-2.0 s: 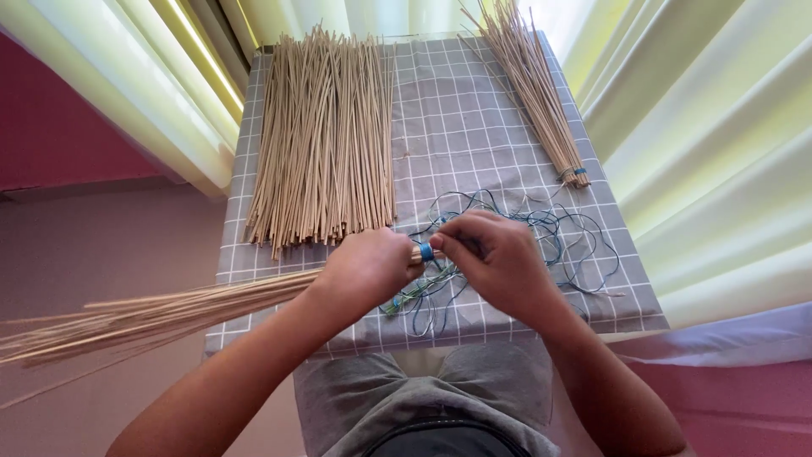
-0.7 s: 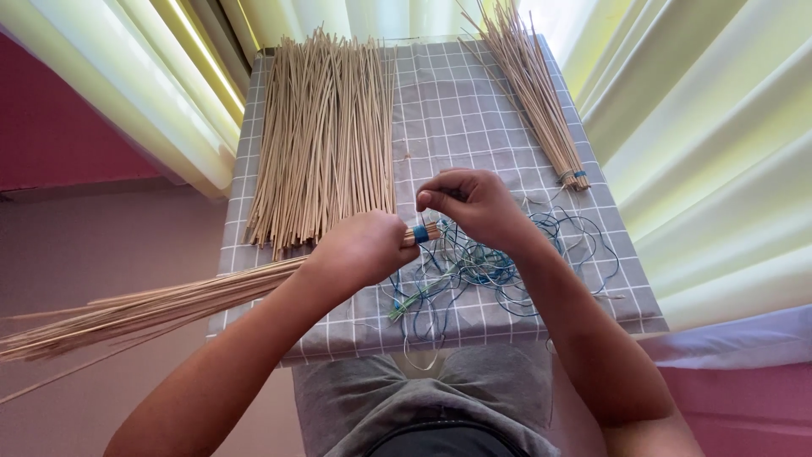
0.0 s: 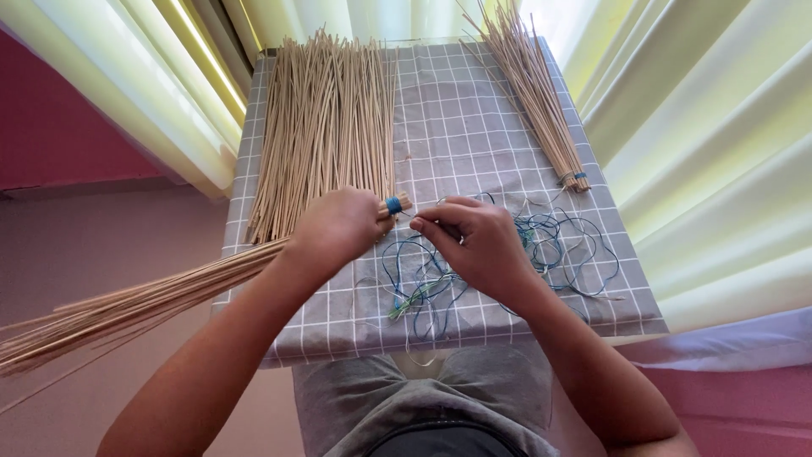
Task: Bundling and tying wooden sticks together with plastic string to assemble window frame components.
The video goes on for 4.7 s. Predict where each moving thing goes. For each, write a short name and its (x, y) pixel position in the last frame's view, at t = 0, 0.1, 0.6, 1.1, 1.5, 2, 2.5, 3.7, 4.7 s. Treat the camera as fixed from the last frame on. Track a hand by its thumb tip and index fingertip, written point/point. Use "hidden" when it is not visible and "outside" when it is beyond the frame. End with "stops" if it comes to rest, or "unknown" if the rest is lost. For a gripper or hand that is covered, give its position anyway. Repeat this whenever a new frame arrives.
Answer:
bundle of wooden sticks: (213, 279) (217, 291) (239, 305) (212, 290) (237, 316) (215, 300) (239, 324) (250, 330) (261, 330)
blue plastic tying string: (395, 206) (409, 225) (429, 247) (398, 215) (437, 264) (405, 230) (435, 271) (446, 301) (434, 269)
left hand: (391, 224)/(369, 243) (403, 249)/(386, 255) (428, 269)/(403, 277) (394, 239)/(375, 248) (433, 288)/(412, 291) (399, 256)/(382, 266) (431, 291)/(410, 295) (435, 321)/(415, 323) (433, 292)/(402, 299)
right hand: (414, 223)/(412, 222) (416, 212)/(416, 218) (426, 207)/(417, 213) (421, 238)/(420, 242) (431, 219)/(421, 228) (434, 274)/(430, 271) (435, 227)/(433, 243) (443, 262)/(435, 269) (447, 302)/(442, 300)

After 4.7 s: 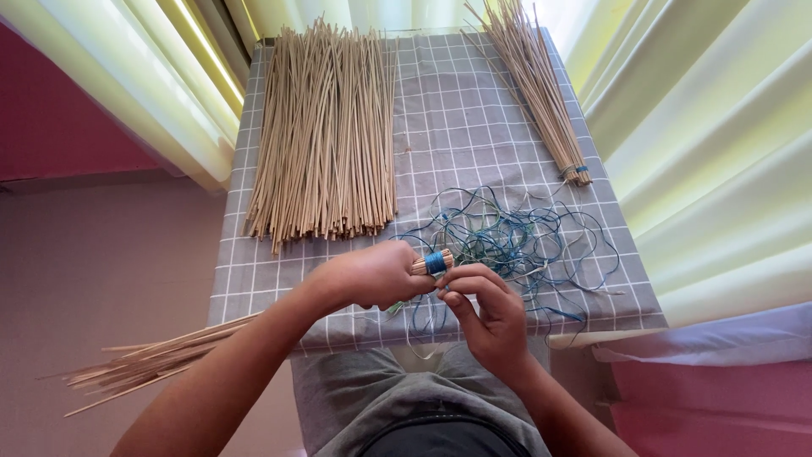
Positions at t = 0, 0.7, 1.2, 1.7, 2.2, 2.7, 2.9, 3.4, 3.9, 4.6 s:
bundle of wooden sticks: (260, 324) (260, 324) (250, 320) (252, 324) (237, 314) (240, 287) (239, 282) (245, 272) (250, 280) (265, 278)
blue plastic tying string: (435, 263) (435, 265) (426, 258) (437, 282) (435, 279) (437, 269) (436, 269) (437, 267) (434, 274) (440, 269)
left hand: (434, 285)/(403, 293) (440, 286)/(409, 300) (424, 282)/(397, 294) (432, 300)/(404, 312) (407, 286)/(397, 287) (405, 264)/(403, 271) (405, 257)/(404, 265) (413, 275)/(414, 253) (417, 237)/(398, 281) (432, 254)/(421, 259)
right hand: (448, 296)/(443, 294) (446, 297)/(469, 264) (438, 294)/(437, 292) (437, 270)/(436, 266) (437, 270)/(436, 266) (445, 265)/(440, 261) (447, 264)/(444, 261) stops

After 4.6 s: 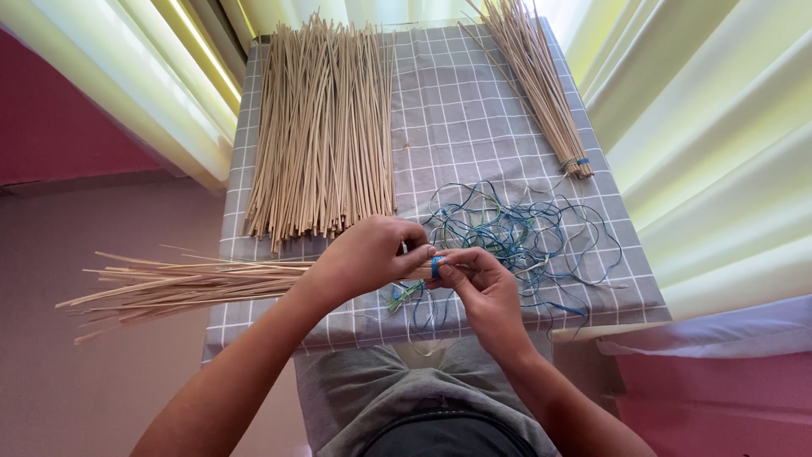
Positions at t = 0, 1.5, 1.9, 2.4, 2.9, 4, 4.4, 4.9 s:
bundle of wooden sticks: (260, 279) (250, 287) (256, 289) (261, 302) (279, 303) (270, 290) (285, 279) (286, 280)
blue plastic tying string: (436, 267) (443, 254) (440, 254) (434, 246) (446, 254) (442, 259) (437, 254) (435, 254)
left hand: (429, 252)/(418, 257) (423, 268)/(431, 262) (421, 268)/(431, 259) (422, 260)/(432, 244) (436, 267)/(441, 256) (427, 269)/(439, 262) (428, 260)/(436, 254) (424, 264)/(431, 258)
right hand: (445, 266)/(443, 265) (438, 229)/(438, 228) (432, 229)/(434, 228) (455, 243)/(454, 243) (450, 255)/(448, 256) (438, 230)/(434, 230) stops

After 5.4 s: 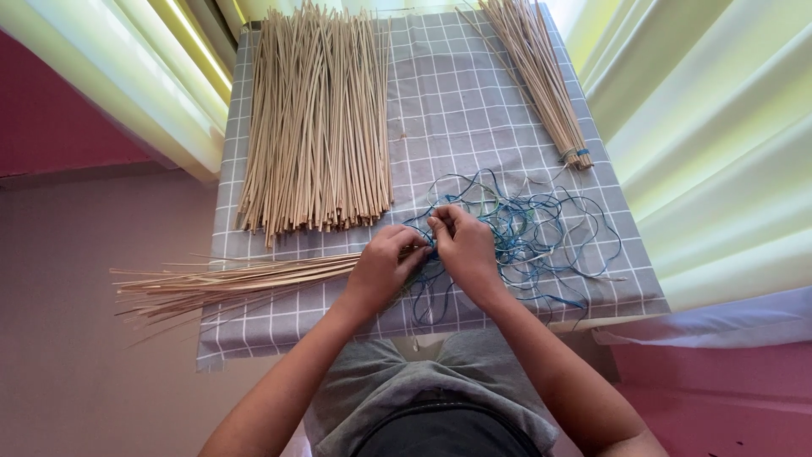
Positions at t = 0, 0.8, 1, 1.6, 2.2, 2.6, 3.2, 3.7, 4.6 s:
right hand: (433, 216)/(431, 218) (431, 215)/(431, 208) (452, 220)/(444, 208) (448, 235)/(446, 236) (450, 244)/(445, 244) (441, 249)/(432, 241) (445, 262)/(438, 252) (448, 260)/(443, 256) (440, 246)/(440, 244)

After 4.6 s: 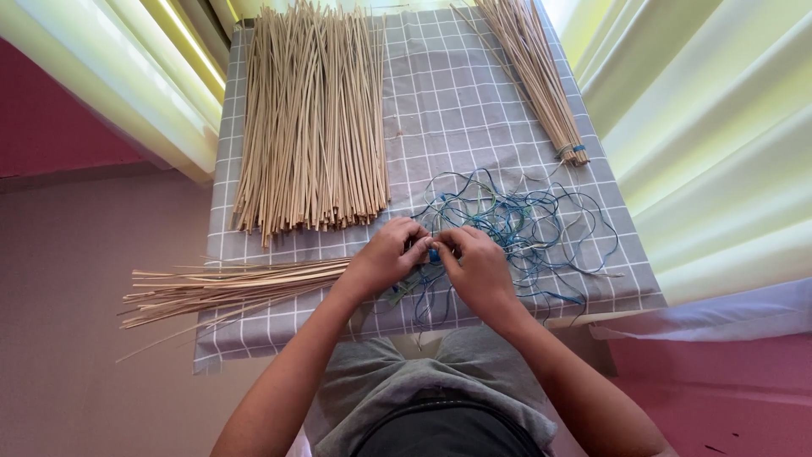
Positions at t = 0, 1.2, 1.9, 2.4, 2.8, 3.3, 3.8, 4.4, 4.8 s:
right hand: (437, 244)/(437, 242) (436, 252)/(438, 249) (431, 252)/(438, 255) (433, 253)/(444, 263) (435, 243)/(448, 246) (440, 247)/(444, 242) (441, 269)/(446, 265) stops

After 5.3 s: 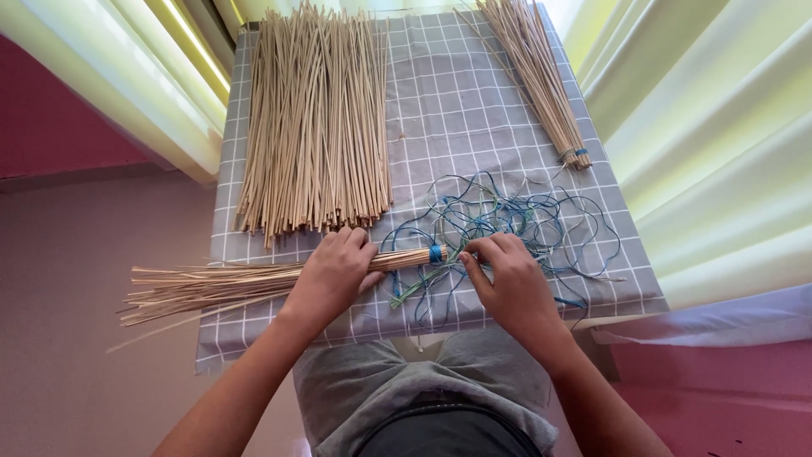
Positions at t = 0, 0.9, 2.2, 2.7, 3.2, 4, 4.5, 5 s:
bundle of wooden sticks: (285, 278) (396, 147) (593, 56) (542, 61) (537, 61) (527, 50) (537, 67) (537, 67)
blue plastic tying string: (436, 254) (543, 298) hidden hidden hidden hidden (579, 145) (579, 145)
left hand: (378, 282)/(367, 258) (427, 284)/(413, 276) (439, 236)/(432, 237) (406, 239)/(407, 228) (408, 251)/(406, 236) (373, 189)/(367, 192) (373, 166)/(365, 174) (394, 181)/(390, 191)
right hand: (467, 258)/(466, 256) (500, 272)/(479, 269) (590, 137)/(599, 141) (558, 110)/(580, 109) (556, 117)/(578, 105) (540, 101)/(559, 89) (401, 163)/(399, 156) (392, 158)/(380, 171)

